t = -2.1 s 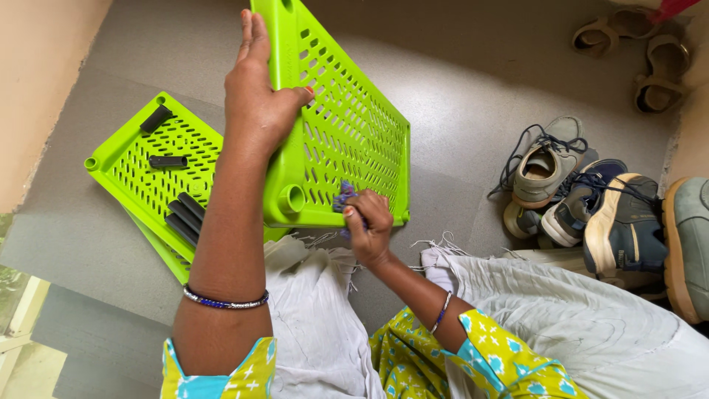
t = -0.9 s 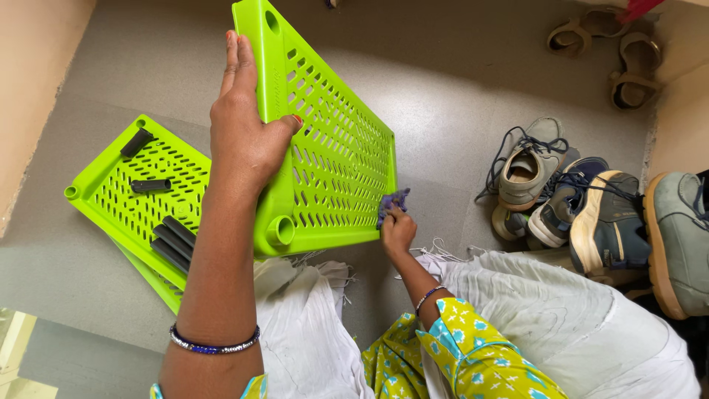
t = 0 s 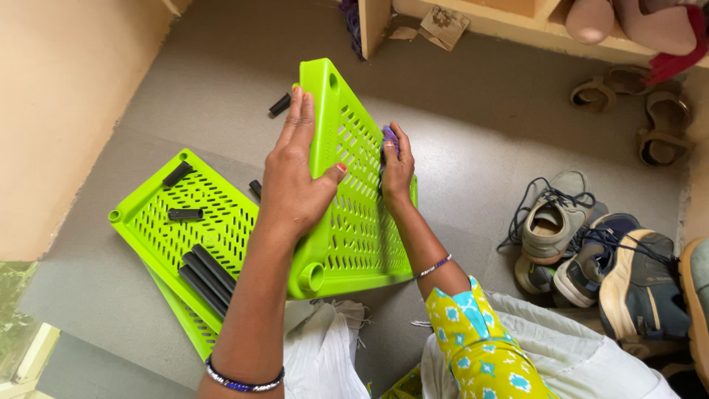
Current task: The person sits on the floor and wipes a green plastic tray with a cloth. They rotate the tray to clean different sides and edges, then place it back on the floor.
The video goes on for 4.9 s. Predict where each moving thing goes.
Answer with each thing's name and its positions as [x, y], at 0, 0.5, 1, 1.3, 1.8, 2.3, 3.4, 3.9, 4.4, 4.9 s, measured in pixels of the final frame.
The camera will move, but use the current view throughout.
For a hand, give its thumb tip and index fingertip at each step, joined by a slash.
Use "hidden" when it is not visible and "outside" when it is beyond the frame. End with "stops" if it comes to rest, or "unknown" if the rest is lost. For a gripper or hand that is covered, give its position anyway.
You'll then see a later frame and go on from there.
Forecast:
green perforated plastic tray: [354, 194] [353, 239] [375, 223] [379, 229] [377, 215] [392, 224] [371, 211] [380, 204] [378, 199] [371, 198]
purple patterned cloth: [389, 141] [336, 99] [342, 306] [355, 327] [397, 300] [366, 191] [397, 154] [401, 182] [407, 162] [410, 212]
left hand: [341, 167]/[302, 91] [314, 137]/[302, 98] [361, 169]/[317, 102] [357, 165]/[317, 104] [347, 165]/[312, 105] [344, 161]/[316, 104] [346, 204]/[332, 106] [344, 193]/[340, 99] [344, 196]/[338, 98] [331, 180]/[317, 88]
right hand: [390, 143]/[393, 126] [338, 112]/[333, 61] [340, 321]/[345, 256] [359, 337]/[354, 288] [405, 287]/[387, 276] [343, 238]/[354, 190] [391, 170]/[401, 140] [394, 202]/[403, 177] [402, 171]/[410, 148] [402, 222]/[412, 201]

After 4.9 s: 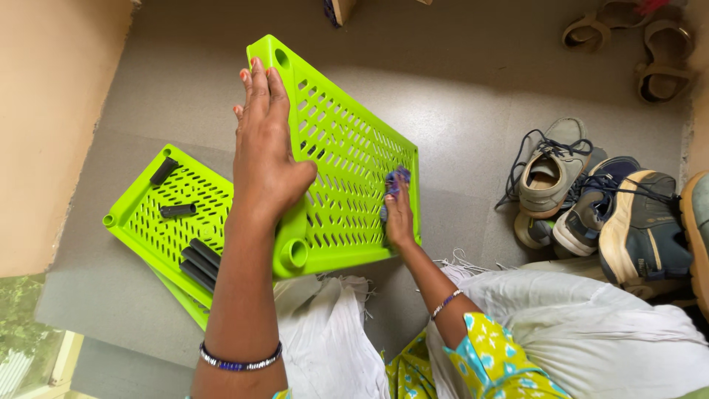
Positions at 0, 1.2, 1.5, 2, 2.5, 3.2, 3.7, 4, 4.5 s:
green perforated plastic tray: [341, 172] [458, 106] [454, 95] [424, 73] [414, 65] [434, 107] [430, 118] [437, 123] [430, 219]
purple patterned cloth: [395, 184] [477, 178] [531, 203] outside [521, 142] [695, 101] outside outside [533, 155]
left hand: [299, 158]/[268, 64] [418, 284]/[398, 186] [406, 213]/[414, 206] [383, 208]/[392, 209] [370, 205]/[381, 207] [387, 216]/[392, 217] [399, 227]/[423, 217] [456, 248]/[451, 217] [335, 143]/[332, 110]
right hand: [388, 195]/[397, 173] [484, 179]/[484, 178] [466, 207]/[464, 203] [688, 68]/outside [511, 163]/[517, 156] [664, 120]/[669, 82] [682, 102]/[708, 77] [696, 126]/outside [523, 168]/[507, 166]

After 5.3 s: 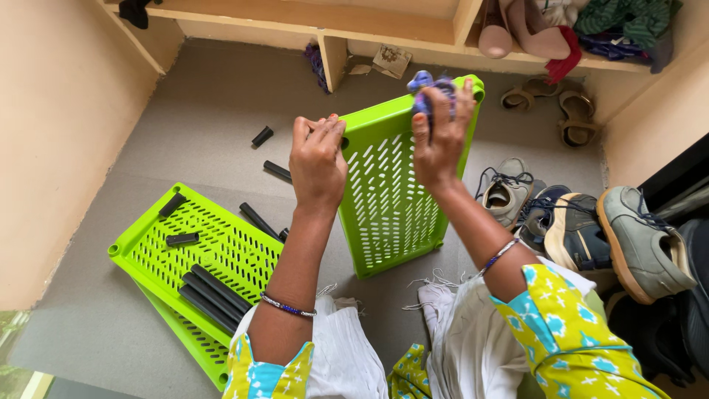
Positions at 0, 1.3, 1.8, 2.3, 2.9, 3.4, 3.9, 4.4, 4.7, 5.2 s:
green perforated plastic tray: [393, 188] [412, 190] [412, 185] [407, 183] [392, 162] [386, 176] [382, 176] [377, 181] [373, 173] [401, 171]
purple patterned cloth: [429, 91] [467, 90] [450, 91] [474, 116] [433, 99] [418, 129] [404, 153] [373, 155] [422, 164] [460, 140]
left hand: [334, 136]/[342, 116] [356, 153]/[362, 134] [354, 158]/[362, 135] [339, 158]/[345, 137] [354, 171]/[356, 122] [371, 159]/[366, 109] [356, 155]/[352, 109] [359, 155]/[353, 109] [334, 160]/[325, 117] [373, 159]/[370, 141]
right hand: [416, 113]/[421, 90] [469, 97]/[469, 83] [456, 107]/[454, 94] [475, 107]/[485, 85] [430, 116]/[423, 92] [412, 122]/[407, 100] [423, 114]/[412, 113] [394, 100]/[385, 101] [437, 125]/[433, 137] [387, 115]/[398, 123]

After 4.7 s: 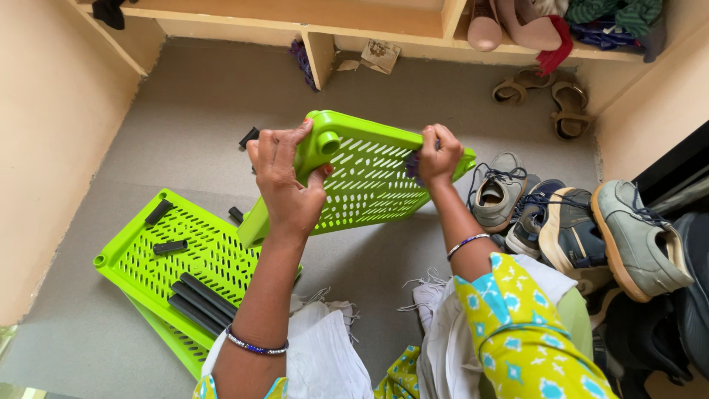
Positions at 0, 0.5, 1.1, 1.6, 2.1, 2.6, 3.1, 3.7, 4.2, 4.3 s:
green perforated plastic tray: [363, 177] [392, 174] [418, 190] [396, 183] [392, 180] [402, 175] [405, 193] [396, 192] [396, 198] [392, 210]
purple patterned cloth: [414, 165] [451, 141] [530, 100] [467, 106] [549, 91] [511, 92] [425, 144] [464, 121] [391, 113] [366, 127]
left hand: [322, 166]/[310, 123] [363, 164]/[359, 144] [359, 176]/[354, 171] [344, 177]/[338, 174] [337, 183]/[339, 178] [351, 176]/[333, 180] [413, 169]/[365, 133] [382, 153]/[356, 137] [388, 154]/[368, 148] [370, 150]/[362, 147]
right hand: [429, 125]/[425, 137] [375, 118]/[388, 125] [549, 50]/[541, 44] [456, 73]/[455, 83] [630, 42]/[597, 57] [588, 33]/[570, 28] [408, 94]/[419, 108] [460, 69]/[465, 64] [414, 97]/[406, 97] [387, 123]/[382, 118]

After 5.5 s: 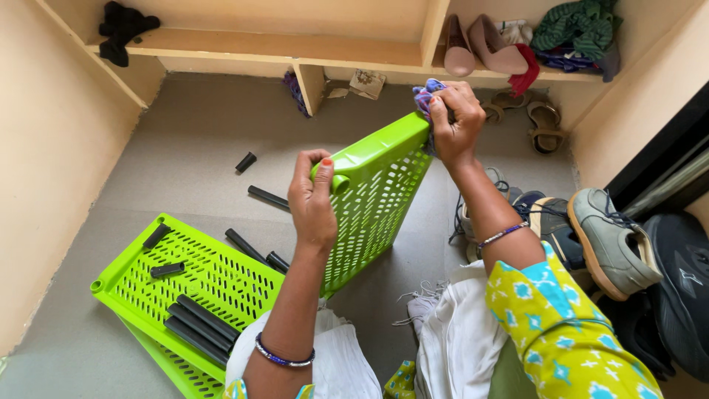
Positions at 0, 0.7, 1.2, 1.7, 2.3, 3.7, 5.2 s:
green perforated plastic tray: [371, 205] [365, 210] [367, 225] [360, 198] [376, 164] [408, 169] [354, 184]
purple patterned cloth: [428, 102] [406, 112] [337, 149] [427, 146] [397, 153] [353, 140] [368, 147]
left hand: [326, 156]/[332, 163] [320, 158]/[328, 165] [318, 156]/[327, 160] [301, 161]/[311, 167] [365, 178]/[342, 156] [331, 177]/[310, 156] [359, 186]/[348, 163]
right hand: [432, 98]/[430, 96] [411, 115]/[405, 113] [335, 166]/[334, 151] [448, 100]/[435, 110] [385, 109]/[386, 121] [348, 143]/[345, 134] [358, 157]/[364, 143]

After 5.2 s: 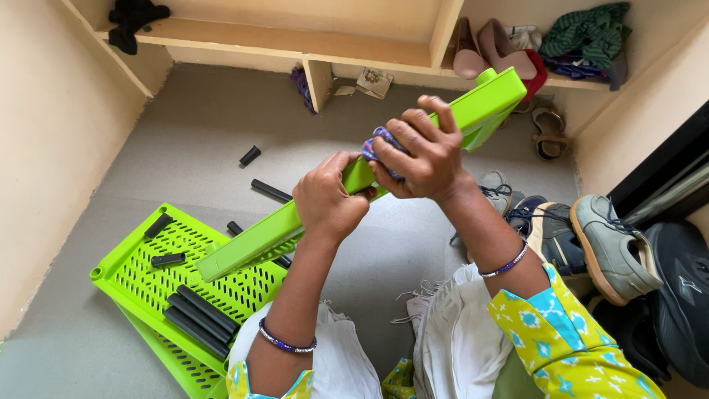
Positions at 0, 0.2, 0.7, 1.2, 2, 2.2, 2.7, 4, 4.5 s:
green perforated plastic tray: [366, 183] [381, 184] [381, 209] [391, 189] [390, 208] [385, 204] [383, 196] [385, 187] [385, 175]
purple patterned cloth: [382, 147] [445, 103] [366, 154] [499, 120] [377, 158] [421, 126] [451, 133] [358, 194] [364, 215]
left hand: [369, 186]/[360, 163] [376, 191]/[367, 161] [373, 191]/[360, 168] [370, 203]/[360, 176] [362, 162]/[349, 164] [364, 165]/[341, 170] [352, 159]/[334, 167] [347, 152]/[330, 164] [353, 156]/[332, 170]
right hand: [372, 156]/[378, 143] [436, 108]/[443, 102] [358, 166]/[365, 151] [517, 73]/[501, 79] [366, 141]/[373, 134] [419, 103]/[421, 100] [469, 105]/[469, 105] [352, 205]/[345, 179] [353, 210]/[357, 184]

